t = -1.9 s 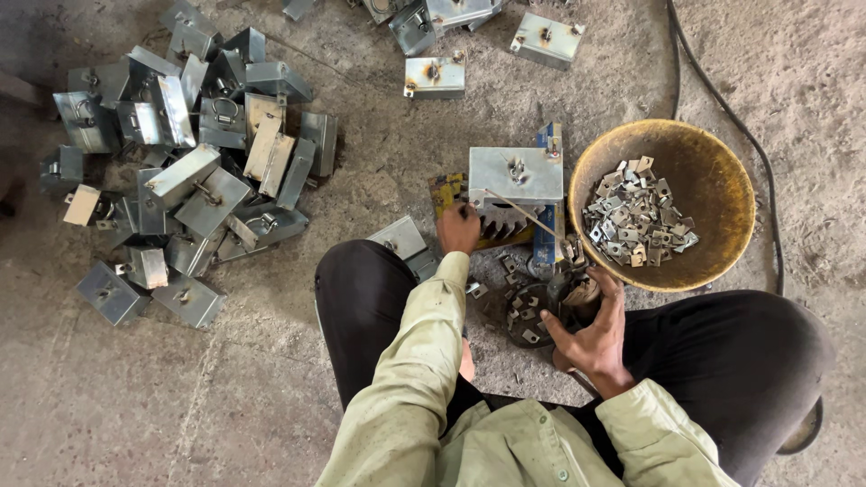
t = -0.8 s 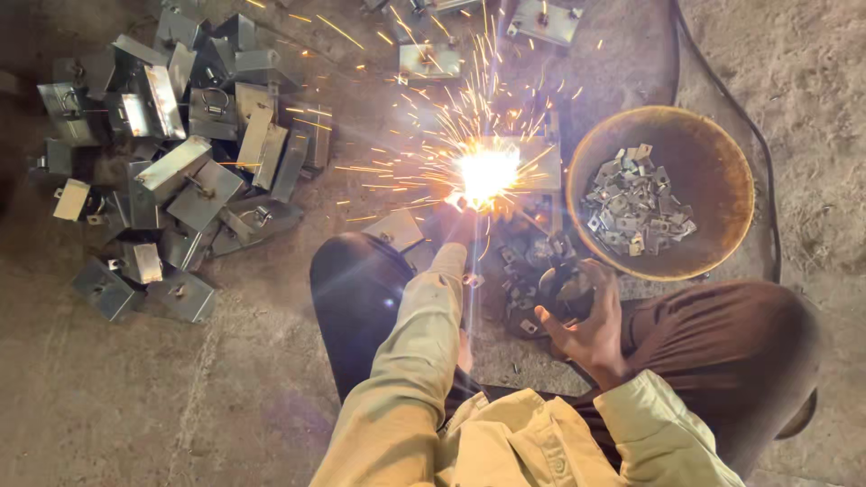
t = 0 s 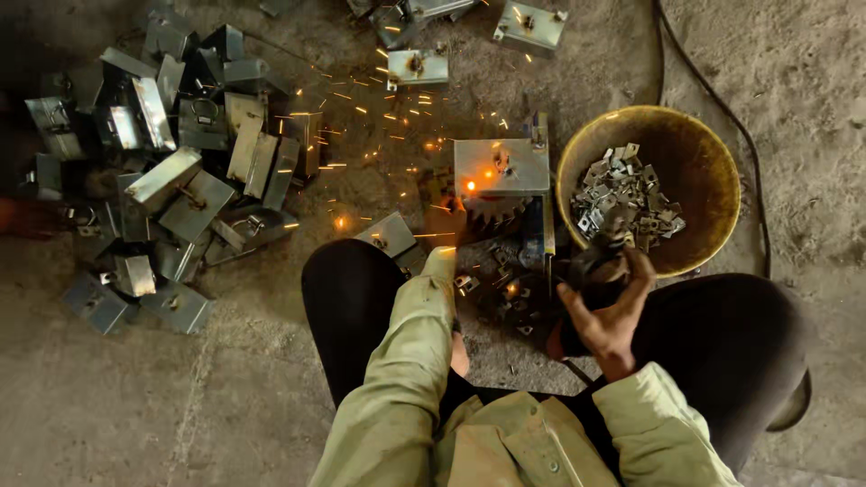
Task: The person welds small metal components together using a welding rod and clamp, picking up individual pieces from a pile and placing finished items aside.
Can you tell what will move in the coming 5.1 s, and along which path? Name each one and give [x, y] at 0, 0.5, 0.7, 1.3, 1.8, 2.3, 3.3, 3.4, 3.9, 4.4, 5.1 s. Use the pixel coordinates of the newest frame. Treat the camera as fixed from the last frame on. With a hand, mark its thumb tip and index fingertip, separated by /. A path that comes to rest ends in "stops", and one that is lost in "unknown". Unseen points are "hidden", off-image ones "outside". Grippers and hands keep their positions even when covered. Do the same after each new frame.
welding electrode holder with rod: [601, 257] [624, 262] [626, 260] [635, 256] [618, 260] [575, 284] [571, 282] [573, 281] [573, 270] [575, 267] [611, 266]
galvanized metal box: [502, 168] [501, 168] [493, 178] [482, 210] [455, 165] [459, 177] [451, 180] stops
left hand: [459, 199]/[451, 199] [451, 158]/[429, 148] [446, 151]/[441, 154] [459, 226]/[467, 223] [446, 197]/[443, 185] [452, 202]/[449, 196] [442, 207]/[441, 200] [441, 207]/[440, 200] [440, 205]/[437, 194] [441, 199]/[437, 193] [446, 210]/[442, 200]
right hand: [562, 289]/[628, 249] [589, 284]/[665, 253] [595, 282]/[670, 252] [607, 278]/[683, 247] [584, 300]/[651, 260] [563, 322]/[599, 272] [553, 313]/[580, 260] [555, 311]/[583, 259] [558, 305]/[590, 254] [559, 302]/[592, 249] [587, 289]/[649, 253]

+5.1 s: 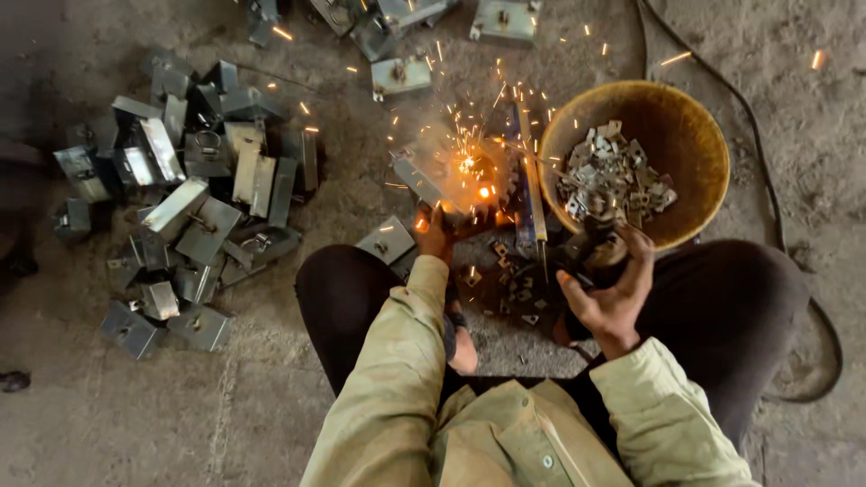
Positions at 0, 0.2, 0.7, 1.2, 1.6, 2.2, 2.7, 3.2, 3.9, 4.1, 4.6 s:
welding electrode holder with rod: [587, 243] [606, 244] [630, 234] [627, 248] [642, 225] [638, 196] [607, 203] [632, 224] [709, 225] [735, 223] [755, 217]
galvanized metal box: [438, 176] [444, 179] [443, 178] outside outside stops
galvanized metal box: hidden hidden hidden hidden [353, 318] [358, 301] [357, 344] [300, 165] [492, 156] [492, 151] [482, 148]
left hand: [439, 206]/[434, 197] [441, 205]/[435, 196] [456, 202]/[445, 186] [252, 59]/[224, 40] [358, 335]/[332, 332] [342, 321]/[326, 292] [380, 345]/[378, 361] [319, 217]/[274, 200] [468, 196]/[446, 138] [470, 187]/[454, 126] [588, 196]/[583, 187]
right hand: [567, 270]/[623, 227] [585, 268]/[648, 225] [597, 262]/[667, 225] [600, 270]/[666, 229] [613, 255]/[657, 220] [622, 229]/[652, 200] [595, 227]/[629, 188] [615, 249]/[657, 214] [683, 250]/[740, 213] [708, 246]/[769, 213] [720, 239]/[791, 209]

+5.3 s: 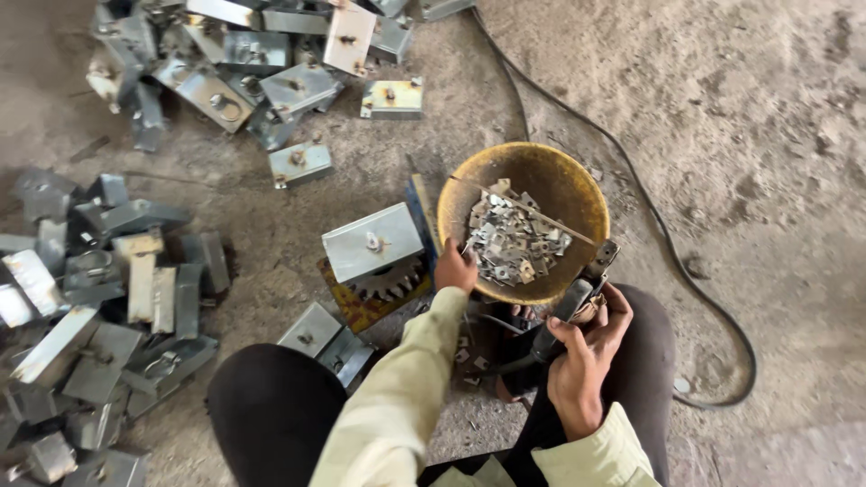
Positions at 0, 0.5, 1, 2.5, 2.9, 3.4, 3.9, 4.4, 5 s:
welding electrode holder with rod: [579, 295] [465, 315] [459, 307] [425, 334] [420, 335] [423, 333] [490, 306] [512, 299] [504, 294]
galvanized metal box: [372, 243] [372, 243] [372, 243] [372, 243] [372, 243] [372, 243] [372, 243] [379, 245] [386, 270]
small metal tab with hole: [468, 248] [340, 302] [352, 273] [361, 280] [367, 276] [367, 275] [372, 274] [363, 277] hidden
left hand: [472, 254]/[462, 247] [333, 304]/[334, 299] [356, 283]/[354, 283] [363, 279]/[369, 285] [363, 282]/[363, 277] [365, 279]/[368, 277] [365, 278]/[367, 280] [329, 224]/[321, 226] [366, 286]/[370, 276]
right hand: [553, 325]/[602, 285] [453, 342]/[500, 289] [446, 331]/[483, 286] [417, 376]/[441, 319] [411, 376]/[433, 315] [413, 376]/[431, 318] [471, 329]/[508, 289] [504, 311]/[526, 285] [493, 309]/[527, 280]

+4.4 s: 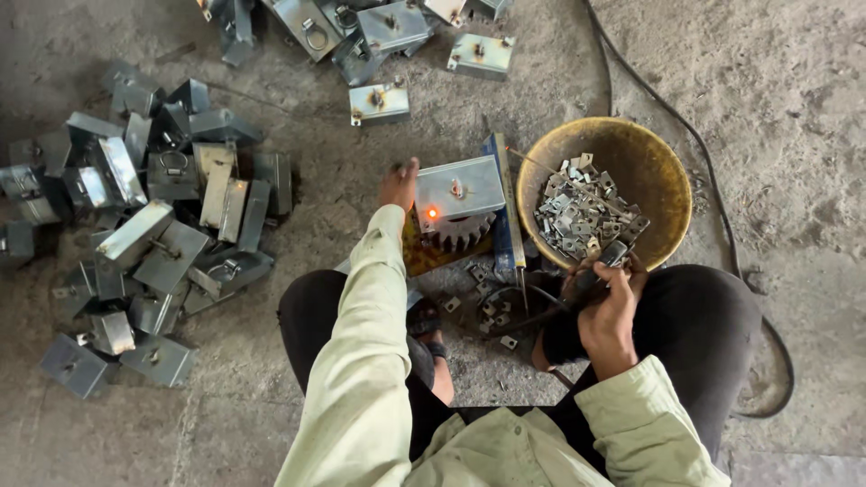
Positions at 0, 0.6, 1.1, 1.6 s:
welding electrode holder with rod: [608, 260] [602, 253] [539, 290] [530, 284]
galvanized metal box: [459, 191] [465, 216] [433, 194] [435, 190]
left hand: [410, 162]/[397, 164] [436, 230]/[440, 221] [421, 217]/[422, 211] [431, 217]/[425, 206]
right hand: [599, 268]/[623, 248] [590, 265]/[627, 243] [529, 320]/[563, 266] [522, 323]/[548, 268]

